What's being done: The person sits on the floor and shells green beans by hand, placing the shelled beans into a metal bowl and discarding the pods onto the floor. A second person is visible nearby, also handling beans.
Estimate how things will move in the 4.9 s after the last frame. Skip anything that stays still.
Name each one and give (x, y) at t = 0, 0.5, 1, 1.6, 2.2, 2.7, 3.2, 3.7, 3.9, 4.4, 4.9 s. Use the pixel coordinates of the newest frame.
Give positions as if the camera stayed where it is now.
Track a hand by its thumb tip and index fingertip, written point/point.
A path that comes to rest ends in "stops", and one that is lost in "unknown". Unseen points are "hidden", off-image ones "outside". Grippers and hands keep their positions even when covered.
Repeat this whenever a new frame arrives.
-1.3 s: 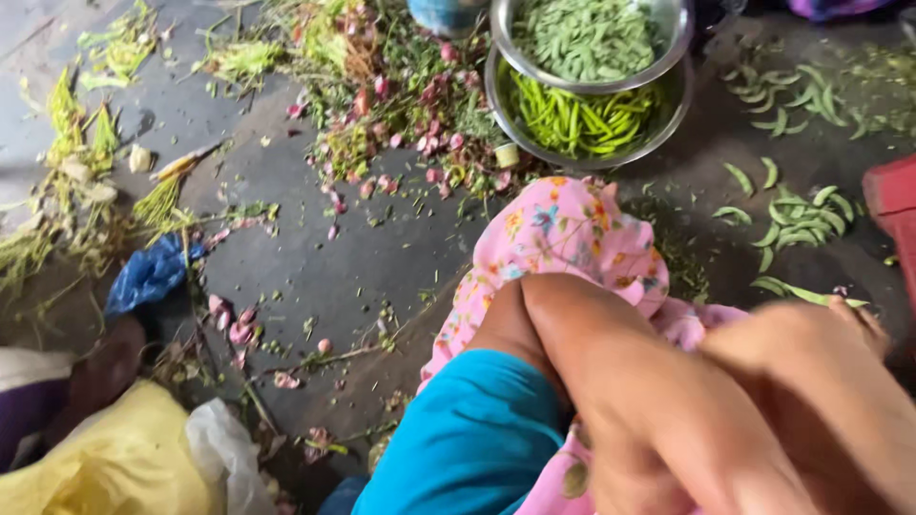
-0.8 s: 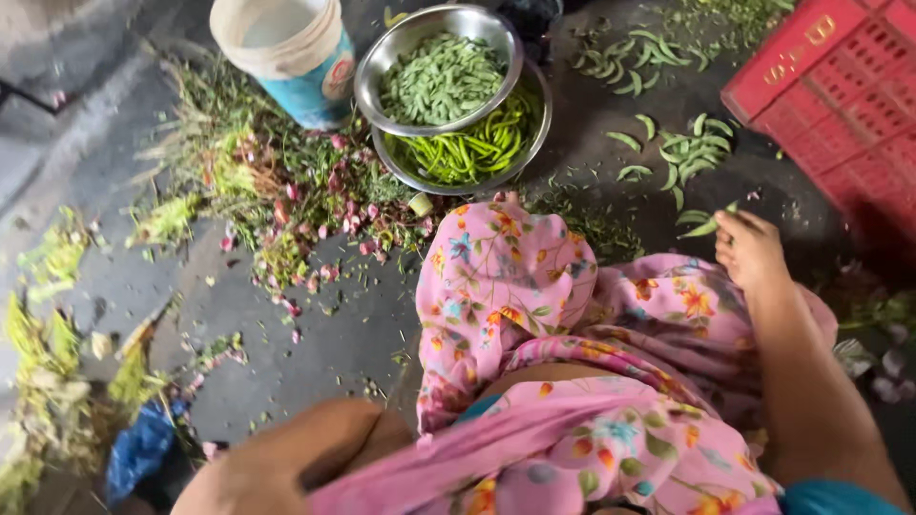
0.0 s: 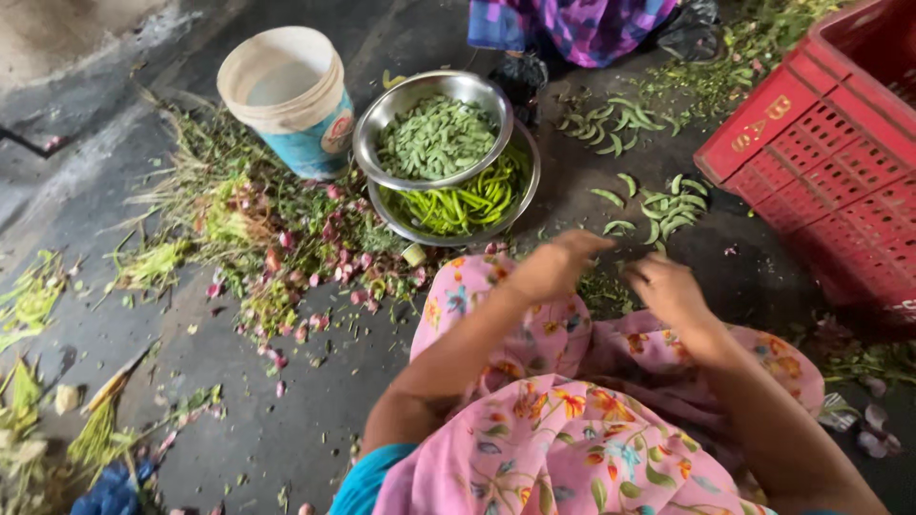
left hand: (575, 265)/(594, 242) (585, 240)/(587, 239) (577, 244)/(574, 250) (590, 246)/(592, 242) (587, 243)/(588, 246) (585, 248)/(588, 248) (585, 261)/(579, 261) (580, 296)/(586, 283) (599, 286)/(593, 281) (606, 277)/(598, 275) (610, 251)/(603, 250)
right hand: (631, 277)/(633, 270) (602, 253)/(607, 246) (594, 231)/(599, 230) (600, 245)/(602, 242) (608, 243)/(610, 246) (599, 254)/(605, 249) (608, 226)/(612, 226) (516, 167)/(527, 139) (608, 222)/(618, 213) (649, 232)/(663, 217) (659, 216)/(663, 210)

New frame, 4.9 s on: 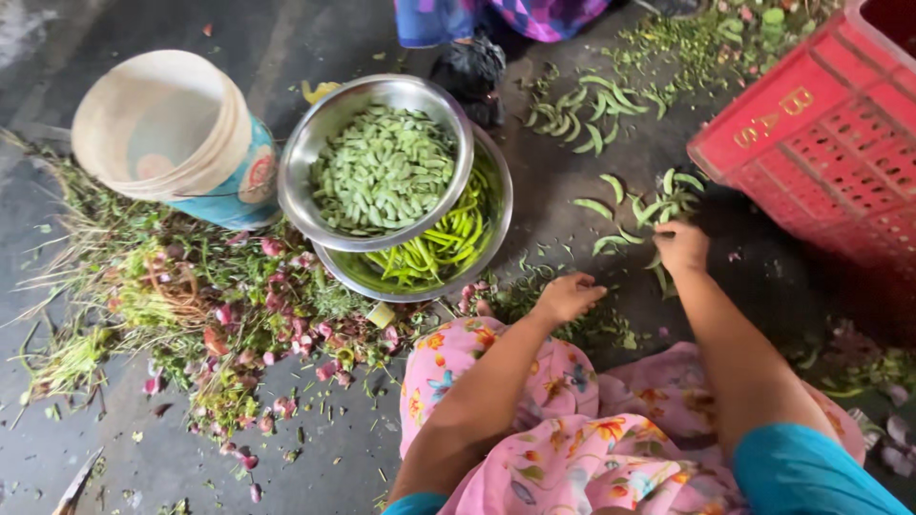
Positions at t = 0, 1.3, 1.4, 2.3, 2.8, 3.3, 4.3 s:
green bean pod: hidden (602, 269) (606, 284) (600, 282) (601, 281) (580, 289) (593, 279)
left hand: (602, 293)/(593, 286) (603, 279)/(612, 271) (608, 294)/(614, 286) (554, 266)/(552, 274) (581, 294)/(583, 287) (570, 295)/(574, 286) (578, 275)/(573, 277)
right hand: (650, 236)/(654, 228) (625, 268)/(620, 266) (627, 275)/(621, 271) (596, 289)/(593, 283) (596, 290)/(599, 284) (591, 303)/(590, 293) (595, 283)/(600, 281)

